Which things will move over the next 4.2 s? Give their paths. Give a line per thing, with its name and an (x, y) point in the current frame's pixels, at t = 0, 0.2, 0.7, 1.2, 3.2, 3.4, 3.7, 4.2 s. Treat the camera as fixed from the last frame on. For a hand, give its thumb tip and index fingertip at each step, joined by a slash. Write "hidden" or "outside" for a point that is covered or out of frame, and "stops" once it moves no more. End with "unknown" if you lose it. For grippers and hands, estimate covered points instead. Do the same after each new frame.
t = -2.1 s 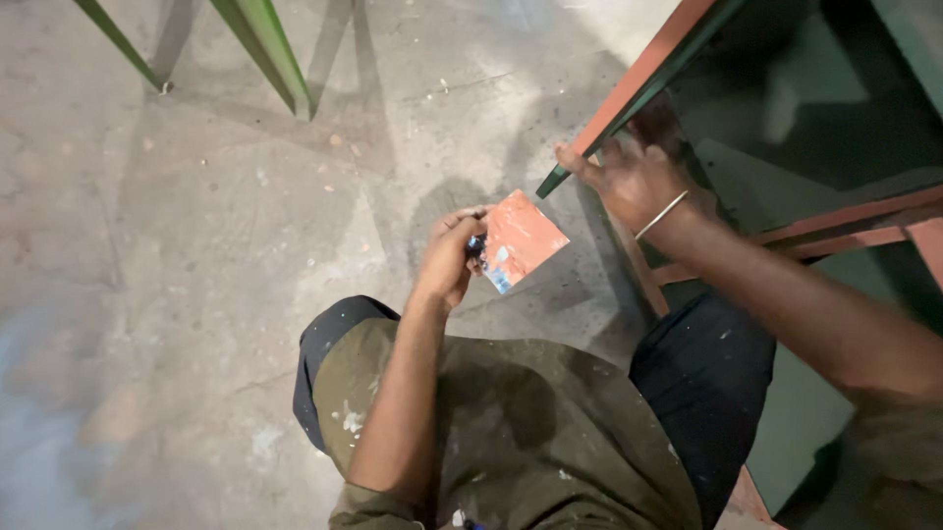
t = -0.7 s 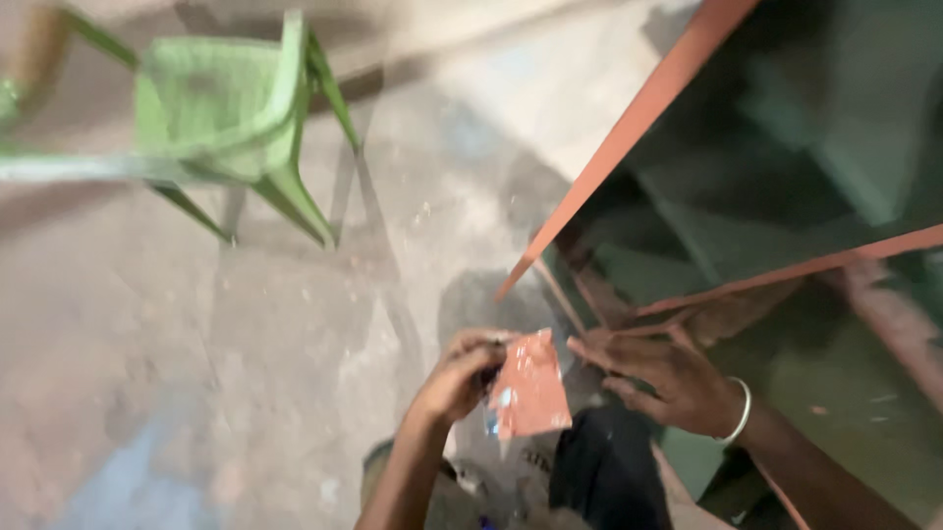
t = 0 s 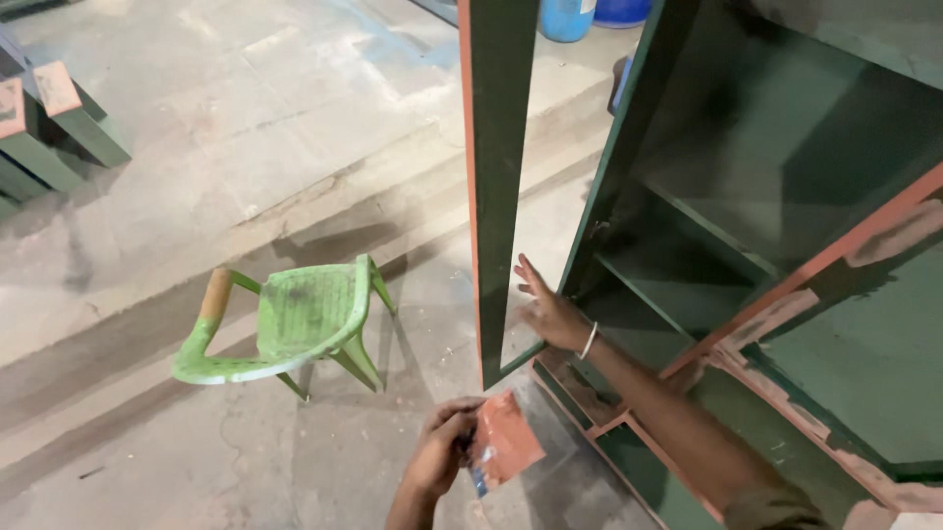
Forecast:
metal scraper plate with orange putty: (502, 442) (538, 400) (613, 249) (653, 207) (631, 227) (640, 225) stops
left hand: (472, 417)/(486, 409) (506, 368)/(522, 363) (579, 233)/(599, 228) (622, 183)/(642, 176) (598, 206)/(615, 198) (606, 202)/(621, 195) (605, 206)/(622, 199) (603, 212)/(618, 205)
right hand: (516, 313)/(519, 258) (582, 342)/(542, 325) (698, 210)/(659, 193) outside outside outside outside (684, 243)/(629, 199)

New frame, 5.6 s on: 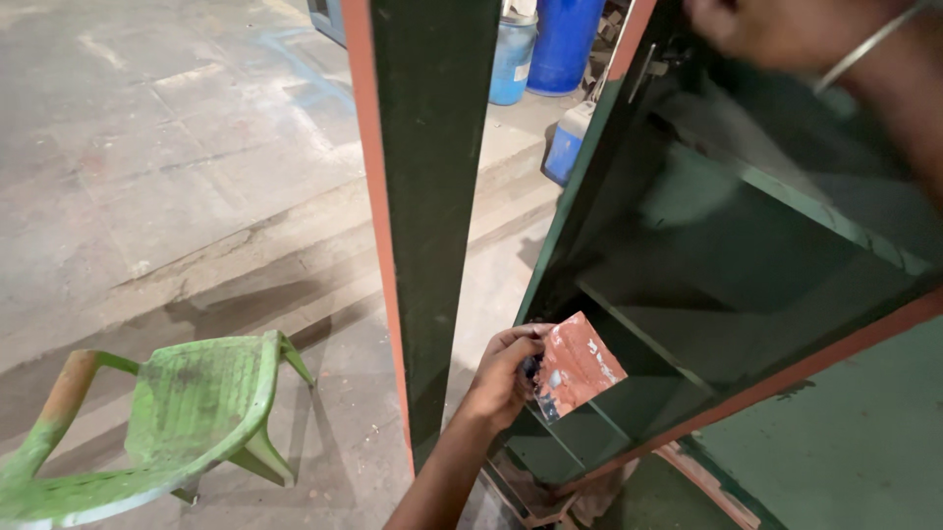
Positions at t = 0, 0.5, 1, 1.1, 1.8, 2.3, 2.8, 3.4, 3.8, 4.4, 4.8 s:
metal scraper plate with orange putty: (576, 365) (577, 373) (586, 383) (577, 382) (545, 407) (538, 435) (559, 475) (523, 413) (563, 420) (560, 434) (542, 464)
left hand: (538, 341)/(553, 332) (537, 354)/(553, 342) (547, 358)/(568, 350) (537, 360)/(554, 350) (505, 390)/(520, 380) (496, 430)/(516, 404) (522, 463)/(545, 446) (488, 413)/(493, 398) (526, 410)/(533, 399) (524, 427)/(531, 411) (503, 455)/(508, 443)

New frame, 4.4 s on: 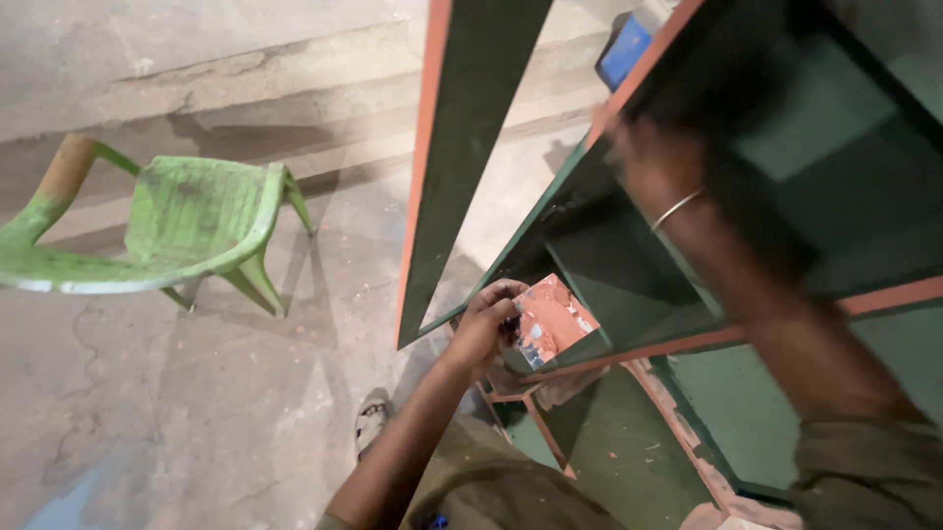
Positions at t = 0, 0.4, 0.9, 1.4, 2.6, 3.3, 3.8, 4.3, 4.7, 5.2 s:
metal scraper plate with orange putty: (553, 319) (526, 343) (500, 360) (472, 387) (496, 319) (489, 326) (475, 338) (470, 344) stops
left hand: (518, 305)/(530, 292) (490, 325)/(498, 316) (462, 341)/(473, 332) (440, 364)/(458, 349) (473, 303)/(487, 295) (473, 310)/(484, 304) (458, 326)/(471, 318) (452, 333)/(465, 325) stops
right hand: (630, 142)/(606, 113) (628, 183)/(586, 140) (620, 169)/(586, 141) (509, 383)/(482, 327) unknown

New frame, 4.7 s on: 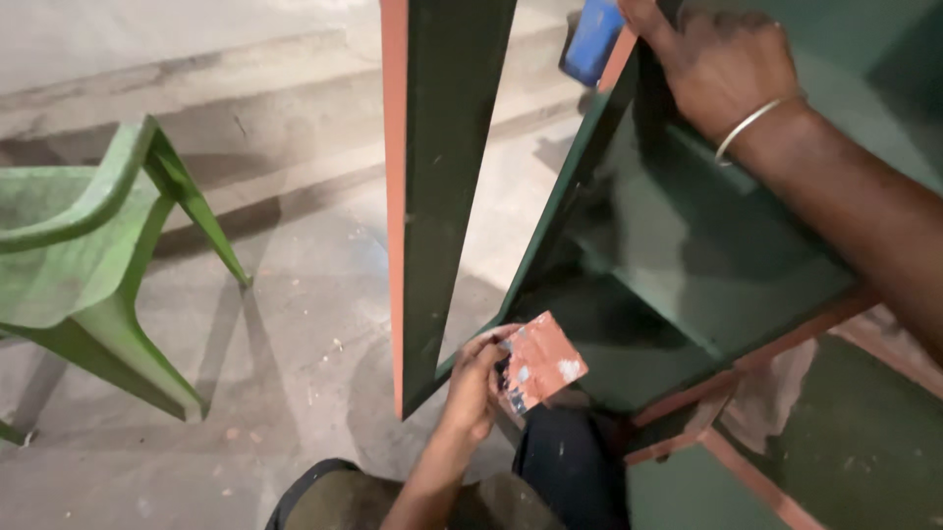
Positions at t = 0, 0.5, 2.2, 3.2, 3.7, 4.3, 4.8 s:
metal scraper plate with orange putty: (541, 361) (534, 361) (552, 361) (520, 357) (516, 370) (515, 392) (514, 398)
left hand: (500, 357)/(518, 336) (498, 351)/(514, 328) (517, 348)/(531, 331) (486, 353)/(499, 334) (482, 364)/(495, 349) (483, 384)/(496, 374) (481, 387)/(491, 375)
right hand: (669, 69)/(620, 9) (664, 110)/(642, 84) unknown

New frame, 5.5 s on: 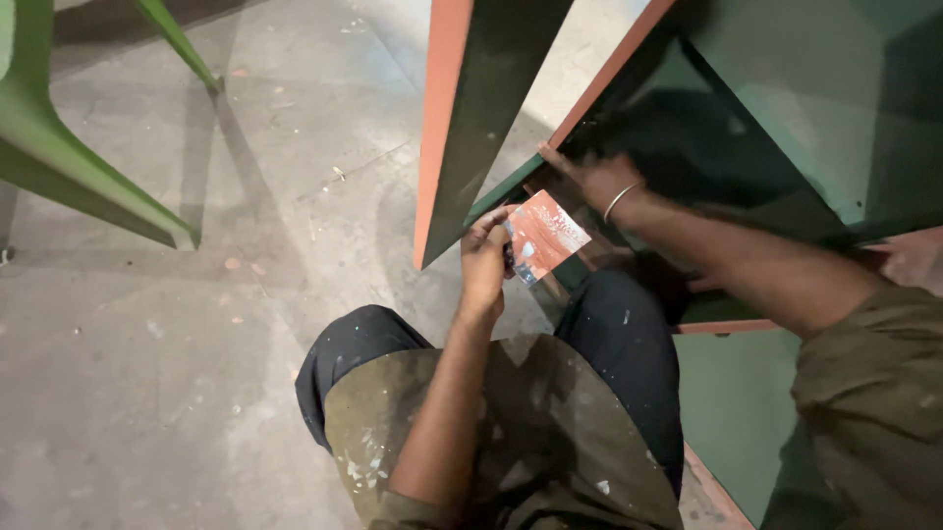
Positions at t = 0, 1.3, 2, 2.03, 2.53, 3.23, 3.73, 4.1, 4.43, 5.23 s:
metal scraper plate with orange putty: (544, 236) (570, 255) (487, 230) (487, 229) (486, 252) (488, 255) (478, 259) (476, 270) (476, 284) (480, 292)
green cabinet door frame with orange edges: (483, 110) (483, 110) (483, 110) (483, 110) (483, 110) (483, 110) (483, 110) (483, 110) (423, 99) (290, 98)
left hand: (505, 228)/(521, 212) (538, 238)/(561, 221) (460, 212)/(478, 202) (459, 212)/(478, 202) (454, 232)/(471, 220) (451, 243)/(464, 227) (445, 253)/(459, 234) (441, 267)/(455, 244) (445, 274)/(457, 253) (452, 283)/(466, 257)
right hand: (588, 175)/(545, 144) (653, 296)/(616, 224) (557, 233)/(553, 182) (544, 224)/(548, 169) (525, 217)/(532, 148) (516, 212)/(516, 148) (517, 241)/(498, 182) (491, 224)/(500, 174) (485, 232)/(484, 185) (494, 194)/(477, 166)

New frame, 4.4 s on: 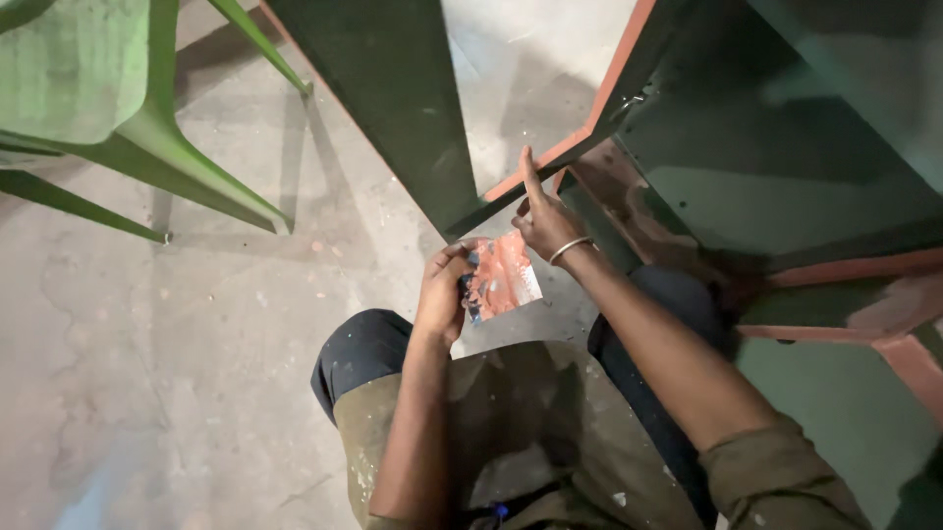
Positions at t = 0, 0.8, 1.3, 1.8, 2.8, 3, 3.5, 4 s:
metal scraper plate with orange putty: (501, 275) (502, 283) (502, 283) (490, 273) (472, 264) (506, 274) (525, 291) (528, 278)
green cabinet door frame with orange edges: (398, 106) (324, 108) (308, 99) (282, 95) (360, 70) stops
left hand: (469, 265)/(483, 244) (474, 274)/(490, 249) (474, 274)/(492, 251) (460, 269)/(473, 242) (451, 259)/(462, 231) (482, 266)/(500, 242) (500, 269)/(512, 263) (495, 261)/(509, 248)
right hand: (526, 222)/(522, 174) (523, 185)/(508, 156) (551, 210)/(563, 138) (494, 253)/(483, 194) (541, 249)/(514, 191) (558, 267)/(532, 204) (579, 273)/(544, 230) (556, 335)/(524, 297)

